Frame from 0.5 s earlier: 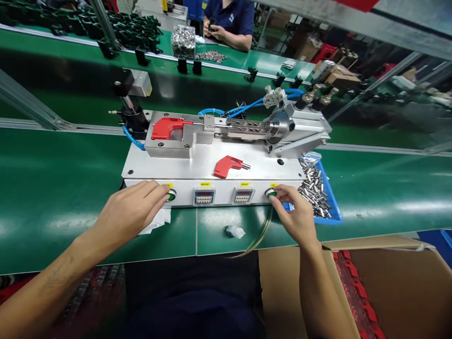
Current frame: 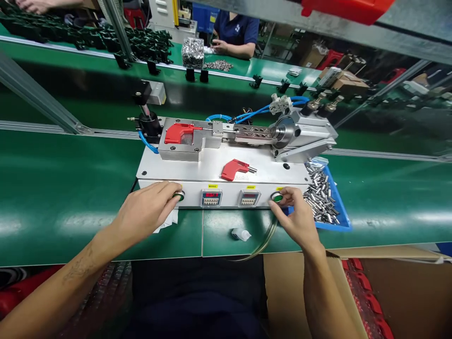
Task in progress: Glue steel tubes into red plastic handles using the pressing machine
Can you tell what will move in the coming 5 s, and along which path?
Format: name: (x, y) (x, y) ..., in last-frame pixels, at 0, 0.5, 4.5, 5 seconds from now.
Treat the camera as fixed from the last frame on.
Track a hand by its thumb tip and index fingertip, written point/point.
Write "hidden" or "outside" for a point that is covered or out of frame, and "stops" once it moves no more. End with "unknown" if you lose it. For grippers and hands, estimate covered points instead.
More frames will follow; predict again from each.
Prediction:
red plastic handle: hidden hidden outside (336, 281)
left hand: (181, 193)/(181, 193) (231, 180)/(237, 170) unknown
right hand: (270, 197)/(278, 194) (271, 193)/(278, 194) outside (351, 287)/(352, 288)

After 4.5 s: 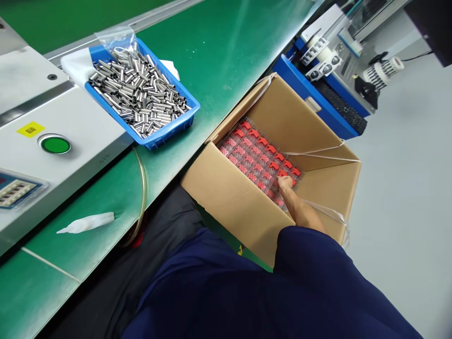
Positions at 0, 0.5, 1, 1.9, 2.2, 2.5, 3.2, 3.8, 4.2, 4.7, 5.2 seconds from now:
red plastic handle: (284, 178) (194, 155) outside outside outside outside outside outside (11, 283) (8, 281) outside
small white glue bottle: (88, 223) (88, 223) (88, 223) (32, 241) (26, 246) (19, 248) (7, 253) (24, 237) (15, 241) stops
right hand: (270, 164)/(270, 165) (196, 150)/(207, 148) (43, 228)/(32, 210) (7, 258)/(31, 246) (2, 262)/(34, 247) (4, 261)/(35, 248) (9, 258)/(39, 246) (54, 234)/(40, 228) (95, 117)/(94, 120) (136, 101)/(132, 104) unknown

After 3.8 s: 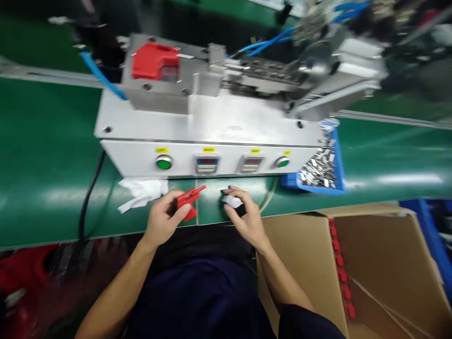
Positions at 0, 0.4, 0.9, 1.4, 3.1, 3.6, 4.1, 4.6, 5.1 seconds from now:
red plastic handle: (153, 60) (153, 60) (153, 60) (153, 60) (148, 18) (243, 112) (310, 179) (291, 196) (275, 103)
red plastic handle: (187, 202) (191, 207) (193, 206) (198, 200) hidden hidden (145, 113) (175, 44) (175, 39)
small white glue bottle: (232, 202) (241, 206) stops
short steel tube: (186, 56) (186, 56) (186, 56) (186, 56) hidden hidden hidden hidden (283, 108)
short steel tube: hidden hidden (309, 165) (337, 129) hidden hidden hidden hidden (208, 36)
left hand: (190, 202)/(189, 200) (194, 206)/(187, 200) (196, 205)/(191, 199) (200, 197)/(199, 197) unknown
right hand: (226, 204)/(227, 196) (311, 177)/(302, 173) (309, 168)/(304, 166) (333, 124)/(327, 126) (159, 17)/(173, 37) unknown

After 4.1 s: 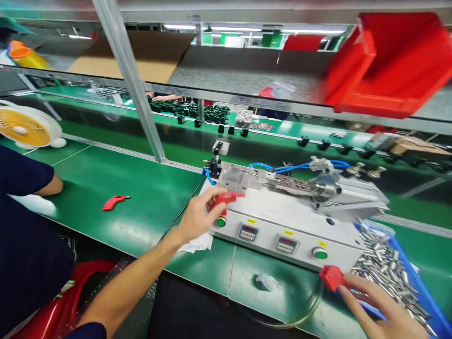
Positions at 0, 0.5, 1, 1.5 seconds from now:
red plastic handle: (333, 277) (317, 292) (288, 209) (279, 204)
red plastic handle: (224, 201) (239, 174) (240, 174) (233, 175)
left hand: (222, 202)/(226, 193) (236, 171)/(233, 175) (233, 174)/(235, 174) (223, 219)/(228, 213)
right hand: (335, 288)/(334, 282) (327, 296)/(319, 288) (297, 212)/(294, 211) (327, 253)/(324, 255)

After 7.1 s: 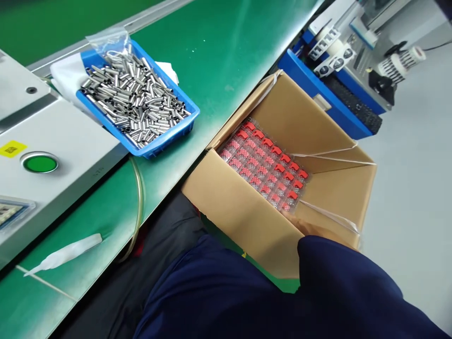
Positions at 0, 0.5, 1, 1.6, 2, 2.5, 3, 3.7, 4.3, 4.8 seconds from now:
red plastic handle: hidden hidden hidden outside outside outside outside outside outside (12, 312)
small white glue bottle: (67, 254) (67, 254) (67, 254) (67, 254) (29, 266) (14, 280) (19, 276) (20, 276) (12, 260) (54, 234)

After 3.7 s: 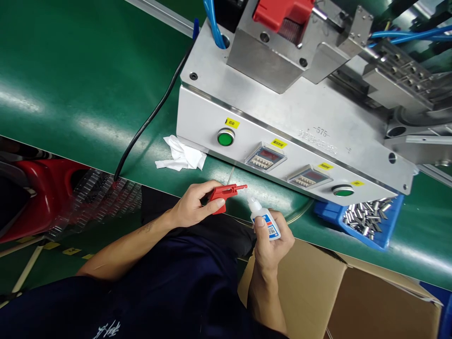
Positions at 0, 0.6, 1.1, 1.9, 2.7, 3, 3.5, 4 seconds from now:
red plastic handle: (281, 10) (281, 10) (281, 10) (281, 10) (281, 10) outside (337, 245) (320, 242)
red plastic handle: (222, 196) (221, 196) (220, 206) (217, 196) (230, 200) (201, 127) (318, 26) outside
small white glue bottle: (264, 221) (276, 216) (271, 210) (280, 214) stops
left hand: (226, 199)/(227, 195) (225, 197)/(227, 195) (223, 205)/(221, 197) (218, 192)/(220, 188) (238, 205)/(234, 179) (231, 128)/(220, 100) outside/(328, 3) (232, 151)/(231, 157)
right hand: (256, 212)/(255, 223) (270, 213)/(265, 212) (266, 211)/(270, 203) (442, 235)/(422, 232) outside/(336, 16) outside (345, 250)/(332, 239) (388, 220)/(375, 203)

